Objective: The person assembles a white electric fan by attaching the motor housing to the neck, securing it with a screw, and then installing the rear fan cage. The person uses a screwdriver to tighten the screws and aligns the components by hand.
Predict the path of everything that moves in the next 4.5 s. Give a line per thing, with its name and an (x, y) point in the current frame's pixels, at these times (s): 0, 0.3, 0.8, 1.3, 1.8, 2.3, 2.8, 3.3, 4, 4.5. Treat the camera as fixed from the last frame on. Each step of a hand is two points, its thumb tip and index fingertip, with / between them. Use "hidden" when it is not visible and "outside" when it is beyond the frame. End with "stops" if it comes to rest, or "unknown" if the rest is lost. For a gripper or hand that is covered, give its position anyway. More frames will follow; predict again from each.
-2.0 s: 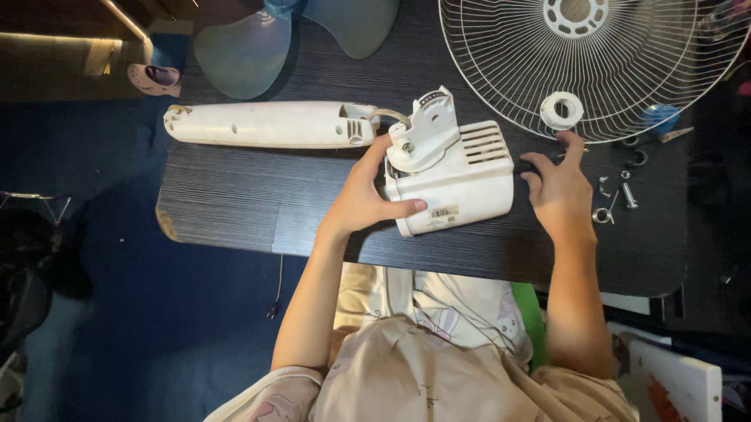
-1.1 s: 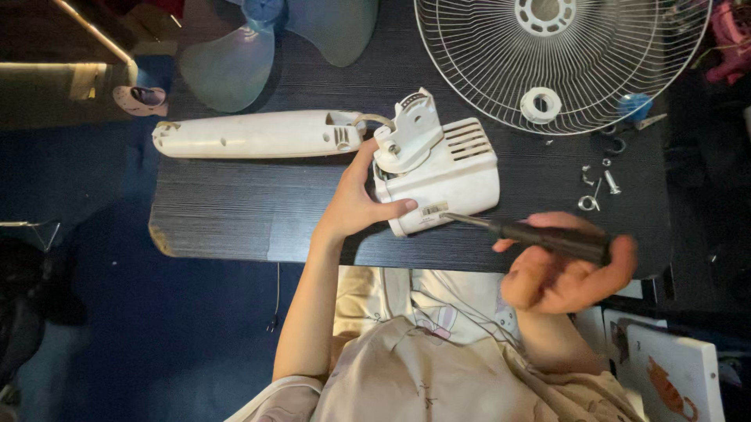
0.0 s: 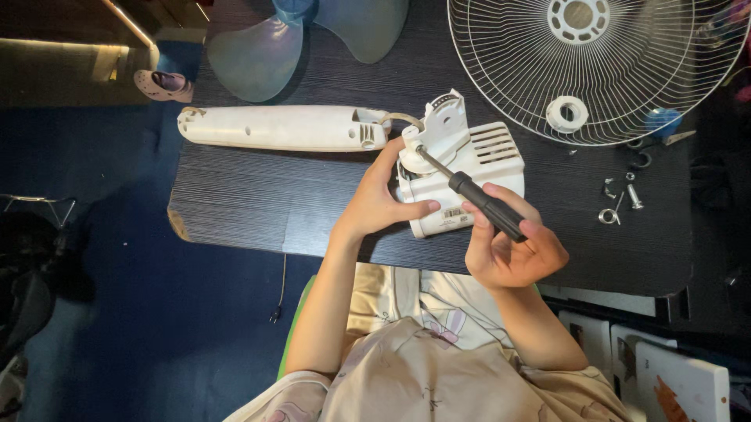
black-handled screwdriver: (472, 193) (473, 194) (463, 198) (459, 204) (461, 214) (460, 214) (465, 210) (457, 210) (461, 213) (466, 211)
right hand: (483, 210)/(527, 216) (483, 208)/(528, 215) (454, 223)/(483, 219) (464, 249)/(488, 231) (472, 242)/(503, 241) (469, 259)/(471, 221) (488, 235)/(496, 220) (468, 245)/(481, 228) (457, 255)/(506, 226) (475, 250)/(510, 238)

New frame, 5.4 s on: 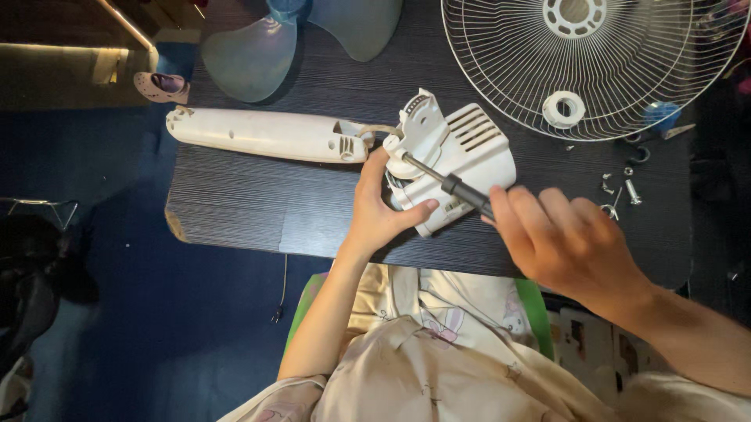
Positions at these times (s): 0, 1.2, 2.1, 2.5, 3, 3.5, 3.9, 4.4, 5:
white fan motor housing: (453, 168) (459, 175) (463, 174) (465, 177) (454, 175) (460, 177) (456, 177) (453, 172) (445, 154)
black-handled screwdriver: (462, 191) (463, 212) (475, 217) (479, 218) (518, 139) (519, 143) (518, 143) (520, 146) (533, 171)
left hand: (432, 205)/(401, 144) (440, 220)/(409, 158) (447, 225)/(415, 164) (449, 228)/(415, 165) (437, 182)/(421, 161) (449, 203)/(445, 157) (446, 217)/(426, 153) (425, 189)/(385, 142) (443, 190)/(429, 141)
right hand: (499, 219)/(509, 196) (477, 238)/(479, 206) (471, 233)/(467, 214) (476, 240)/(477, 216) (484, 149)/(513, 133) (494, 142)/(515, 132) (499, 145)/(511, 142) (501, 145)/(509, 145) (529, 182)/(542, 169)

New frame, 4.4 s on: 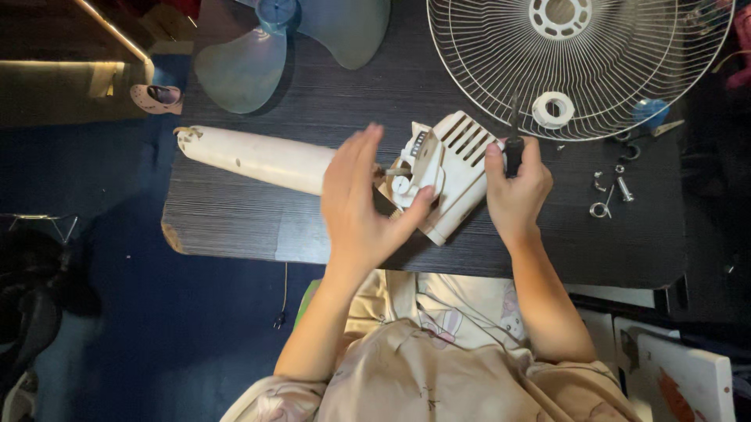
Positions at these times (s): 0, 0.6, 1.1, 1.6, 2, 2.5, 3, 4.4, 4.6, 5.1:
white fan motor housing: (446, 176) (436, 159) (420, 165) (426, 174) (414, 157) (412, 157) (414, 159) (415, 166) stops
black-handled screwdriver: (513, 148) (530, 171) (526, 182) stops
metal torsion spring: (600, 209) (600, 209) (600, 209) (600, 209) (600, 209) (600, 209) (601, 216) (480, 226) (461, 226) (457, 221)
left hand: (415, 195)/(372, 151) (435, 195)/(418, 147) (432, 219)/(450, 185) (441, 241)/(463, 213) (437, 222)/(454, 193) (434, 228)/(450, 196) (431, 239)/(431, 227) (476, 277)/(470, 257) (454, 256)/(451, 238) (458, 248)/(452, 223)
right hand: (494, 147)/(503, 147) (526, 182)/(539, 169) (510, 196)/(503, 179) (479, 202)/(475, 179) (475, 179)/(465, 157) (556, 207)/(568, 190) (591, 220)/(604, 219) (484, 238)/(501, 206) (472, 229)/(476, 209) (469, 210)/(470, 200)

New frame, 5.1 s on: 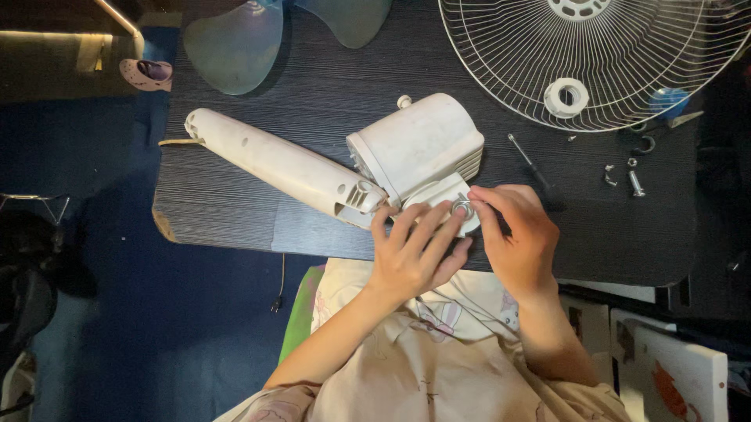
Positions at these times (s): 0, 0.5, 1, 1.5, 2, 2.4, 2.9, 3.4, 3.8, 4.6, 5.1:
white fan motor housing: (417, 149) (417, 149) (416, 149) (415, 146) (418, 144) (421, 146) (444, 120) (434, 124) stops
long white fan neck: (285, 166) (285, 166) (285, 166) (285, 166) (285, 166) (268, 182) (238, 181) (221, 192) (233, 227) (267, 276) (279, 275)
metal torsion spring: (462, 210) (465, 207) (464, 207) (460, 205) (461, 205) (427, 210) (398, 171) (380, 184) (372, 176) (363, 167) (362, 162)
left hand: (462, 239)/(456, 212) (449, 232)/(464, 212) (458, 236)/(464, 211) (458, 232)/(462, 205) (366, 244)/(339, 163) (303, 202)/(306, 154) (296, 181)/(274, 166) (296, 200)/(273, 169) (307, 220)/(291, 189) (335, 241)/(301, 225) (343, 232)/(309, 217)
right hand: (475, 199)/(477, 188) (490, 212)/(497, 197) (508, 212)/(473, 197) (510, 210)/(478, 194) (476, 166)/(434, 196) (440, 192)/(401, 185) (413, 174)/(386, 158) (399, 187)/(389, 177) (389, 179)/(380, 173) (381, 173)/(371, 173) (377, 172)/(371, 171)

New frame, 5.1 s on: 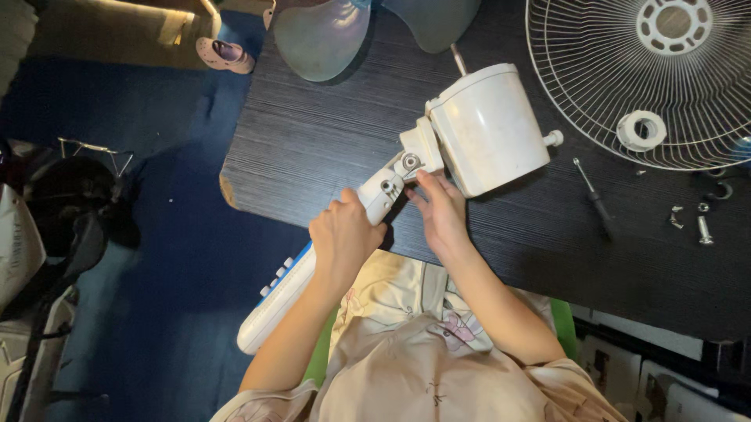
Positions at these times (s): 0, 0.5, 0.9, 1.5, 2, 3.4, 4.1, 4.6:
white fan motor housing: (486, 130) (488, 129) (486, 128) (483, 128) (483, 129) (486, 139) (490, 157) (491, 158)
long white fan neck: (322, 258) (320, 256) (324, 247) (320, 246) (319, 248) (325, 226) (325, 219) (344, 248)
left hand: (381, 227)/(351, 208) (382, 231)/(353, 206) (384, 222)/(355, 200) (387, 234)/(368, 206) (383, 226)/(358, 205) (392, 214)/(373, 186) (395, 212)/(379, 185) (421, 223)/(414, 157)
right hand: (423, 174)/(417, 172) (425, 174)/(420, 167) (426, 175)/(419, 172) (424, 178)/(417, 175) (425, 180)/(416, 176) (469, 91)/(476, 59) (484, 133)/(502, 104) (484, 156)/(498, 132)

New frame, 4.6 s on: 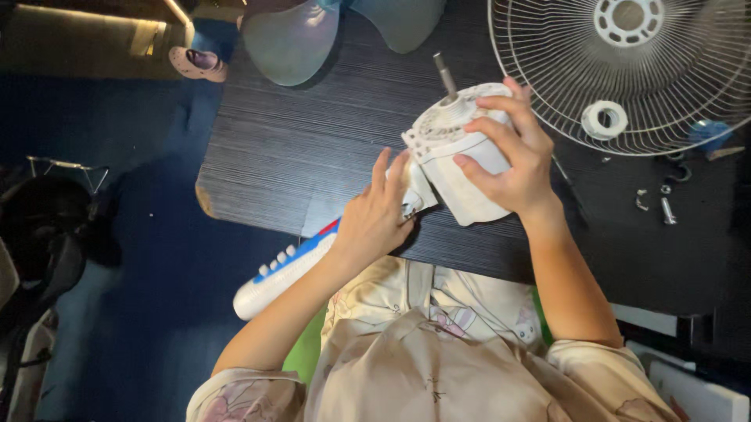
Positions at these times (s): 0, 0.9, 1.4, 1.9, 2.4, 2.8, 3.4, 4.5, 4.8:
white fan motor housing: (467, 156) (470, 146) (476, 148) (476, 150) (477, 149) (477, 144) (485, 147) (492, 153) (490, 152)
long white fan neck: (329, 250) (390, 260) (392, 261) (396, 265) (397, 265) (400, 264) (398, 267) (406, 284) (393, 286)
left hand: (405, 223)/(394, 158) (437, 231)/(406, 185) (439, 236)/(411, 186) (443, 238)/(414, 191) (443, 237)/(413, 190) (445, 236)/(417, 193) (456, 242)/(415, 189) (414, 152)/(418, 147) (405, 212)/(410, 214)
right hand: (460, 154)/(471, 130) (633, 170)/(649, 151) (673, 211)/(674, 203) (661, 204)/(661, 203) (655, 201)/(656, 195) (492, 174)/(492, 160) (456, 138)/(452, 119) (447, 145)/(468, 122) (452, 146)/(469, 124)

